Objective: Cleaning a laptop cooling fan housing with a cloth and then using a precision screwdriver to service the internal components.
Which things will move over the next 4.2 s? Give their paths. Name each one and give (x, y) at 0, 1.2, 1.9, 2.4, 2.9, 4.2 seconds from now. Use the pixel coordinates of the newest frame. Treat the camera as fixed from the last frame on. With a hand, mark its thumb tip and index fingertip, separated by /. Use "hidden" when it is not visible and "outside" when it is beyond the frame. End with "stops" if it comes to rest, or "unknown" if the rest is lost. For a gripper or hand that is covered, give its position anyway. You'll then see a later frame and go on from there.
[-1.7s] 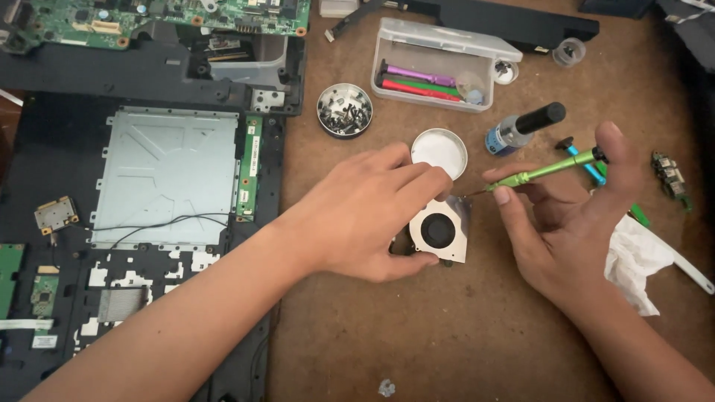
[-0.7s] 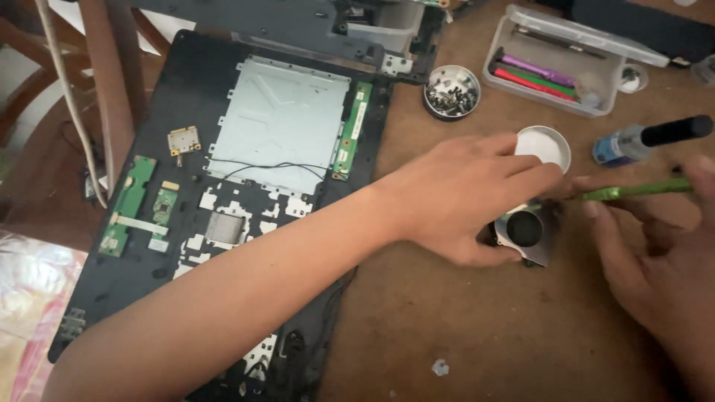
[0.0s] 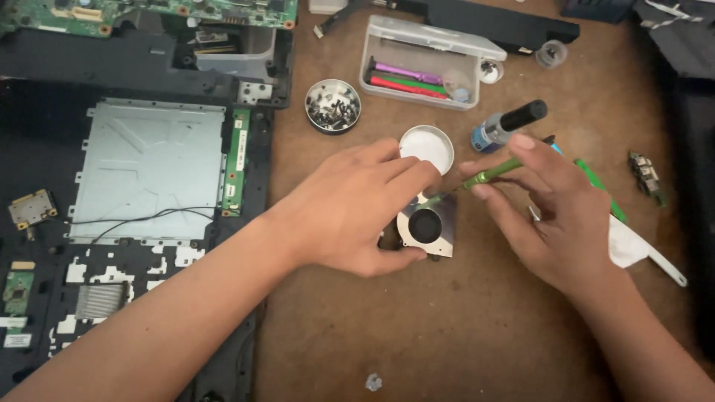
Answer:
left hand: (424, 253)/(424, 192) (424, 254)/(435, 195) (424, 257)/(439, 193) (425, 256)/(446, 189) (423, 256)/(450, 188) (424, 258)/(443, 190)
right hand: (484, 189)/(517, 142) (483, 189)/(520, 144) (469, 185)/(515, 144) (474, 193)/(502, 153) (478, 196)/(516, 156) (462, 187)/(518, 159)

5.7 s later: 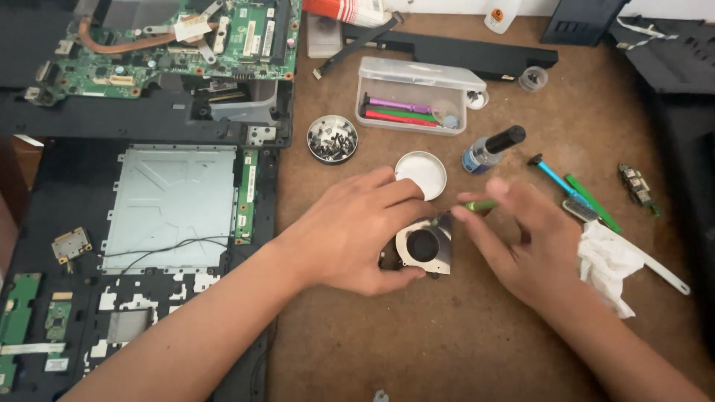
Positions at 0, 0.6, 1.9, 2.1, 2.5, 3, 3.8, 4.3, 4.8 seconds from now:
green precision screwdriver: (481, 205) (504, 202) (479, 224) (479, 224) (481, 225) (484, 227) (569, 248) (557, 271) (471, 253)
silver metal fan cover plate: (426, 246) (427, 247) (423, 241) (423, 242) (425, 244) (427, 241) (398, 320) stops
left hand: (422, 273)/(433, 215) (422, 276)/(432, 216) (418, 277)/(430, 213) (418, 275)/(433, 216) (430, 280)/(434, 212) (429, 227)/(442, 216) (412, 287)/(426, 281) (407, 288)/(427, 279) (417, 289)/(431, 283)
right hand: (462, 214)/(489, 187) (484, 210)/(542, 173) (436, 243)/(449, 245) (437, 245)/(449, 245) (441, 247)/(453, 246) (444, 248)/(454, 247) (543, 262)/(600, 260) (511, 291)/(495, 267) (432, 277)/(433, 270)

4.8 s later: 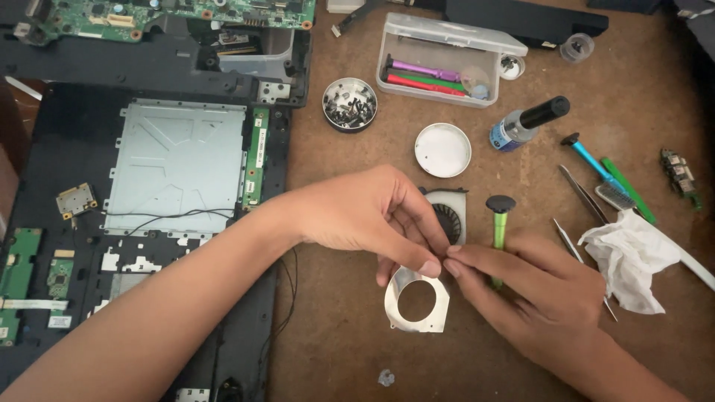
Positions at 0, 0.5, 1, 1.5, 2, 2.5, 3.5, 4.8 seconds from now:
green precision screwdriver: (499, 238) (544, 198) (533, 202) (514, 195) (513, 191) (520, 193) (533, 194) (519, 235)
silver metal fan cover plate: (418, 299) (419, 277) (395, 203) (441, 218) (443, 217) (449, 221) (445, 225) (443, 224)
left hand: (439, 273)/(453, 267) (426, 248)/(446, 241) (411, 163)/(427, 165) (452, 188)/(453, 186) (446, 217)/(457, 184) (440, 197)/(447, 189) (443, 262)/(453, 204) (441, 255)/(440, 208)
right hand: (453, 261)/(456, 254) (502, 231)/(499, 225) (503, 228)/(497, 223) (474, 264)/(473, 188) (483, 234)/(475, 194) (476, 230)/(480, 196) (501, 213)/(496, 198) (482, 249)/(485, 229)

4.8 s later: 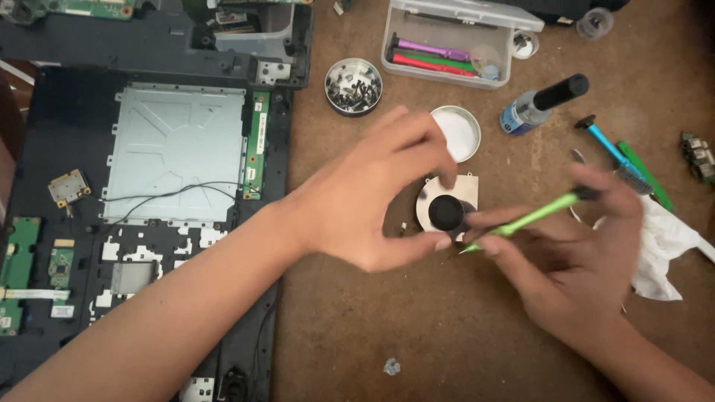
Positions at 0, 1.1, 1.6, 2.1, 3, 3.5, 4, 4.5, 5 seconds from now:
green precision screwdriver: (527, 219) (605, 249) (613, 244) (599, 240) (530, 222) (544, 212) (540, 211) (528, 215) (519, 222)
left hand: (446, 240)/(445, 190) (474, 233)/(471, 233) (478, 234)/(482, 231) (474, 233)/(478, 230) (460, 246)/(460, 232) (449, 256)/(465, 175) (444, 248)/(468, 181) (443, 242)/(464, 179) (444, 239)/(469, 213)
right hand: (488, 234)/(491, 213) (550, 248)/(540, 223) (545, 233)/(667, 209) (539, 245)/(711, 207) (509, 246)/(584, 198) (507, 232)/(608, 190) (506, 235)/(596, 191) (500, 239)/(587, 195) (493, 247)/(577, 208)

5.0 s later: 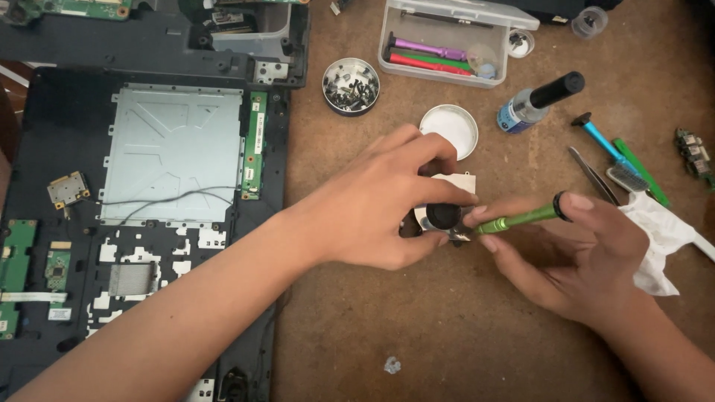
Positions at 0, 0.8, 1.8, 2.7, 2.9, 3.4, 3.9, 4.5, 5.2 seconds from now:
green precision screwdriver: (517, 220) (509, 231) (514, 236) (509, 241) (491, 229) (512, 238) (645, 164) (600, 147) (511, 124)
left hand: (443, 237)/(467, 211) (440, 240)/(471, 202) (438, 242)/(466, 204) (438, 240)/(470, 201) (438, 239)/(463, 209) (438, 240)/(469, 201) (405, 129)/(416, 116) (423, 157)/(423, 122) (414, 163)/(434, 126)
right hand: (492, 245)/(575, 205) (485, 242)/(535, 213) (487, 240)/(538, 225) (485, 248)/(504, 229) (463, 238)/(505, 244) (482, 253)/(555, 227) (613, 160)/(608, 158) (561, 158)/(692, 123) (482, 142)/(579, 100)

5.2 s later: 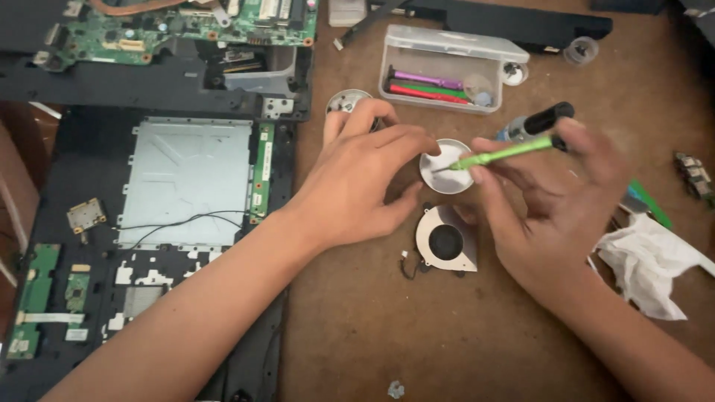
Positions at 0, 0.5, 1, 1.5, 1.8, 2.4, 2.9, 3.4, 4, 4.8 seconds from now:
green precision screwdriver: (503, 153) (490, 146) (503, 142) (545, 141) (541, 145) (544, 162) (539, 162) (489, 177) (473, 185) (466, 191)
tiny black screw: (432, 172) (422, 169) (426, 166) (442, 170) (438, 174) (439, 174) (438, 174) (435, 203) hidden hidden
left hand: (413, 188)/(431, 153) (410, 186)/(424, 167) (412, 189)/(428, 156) (438, 176)/(437, 161) (442, 176)/(433, 170) (439, 180)/(433, 173) (439, 180)/(433, 173) (435, 217)/(434, 205) (412, 206)/(433, 208) (419, 212)/(430, 209)
right hand: (478, 169)/(565, 133) (463, 166)/(528, 123) (476, 162)/(552, 118) (515, 150)/(626, 111) (513, 154)/(623, 111) (510, 168)/(624, 141) (507, 170)/(616, 146) (466, 201)/(533, 155) (455, 208)/(503, 158) (456, 213)/(497, 170)

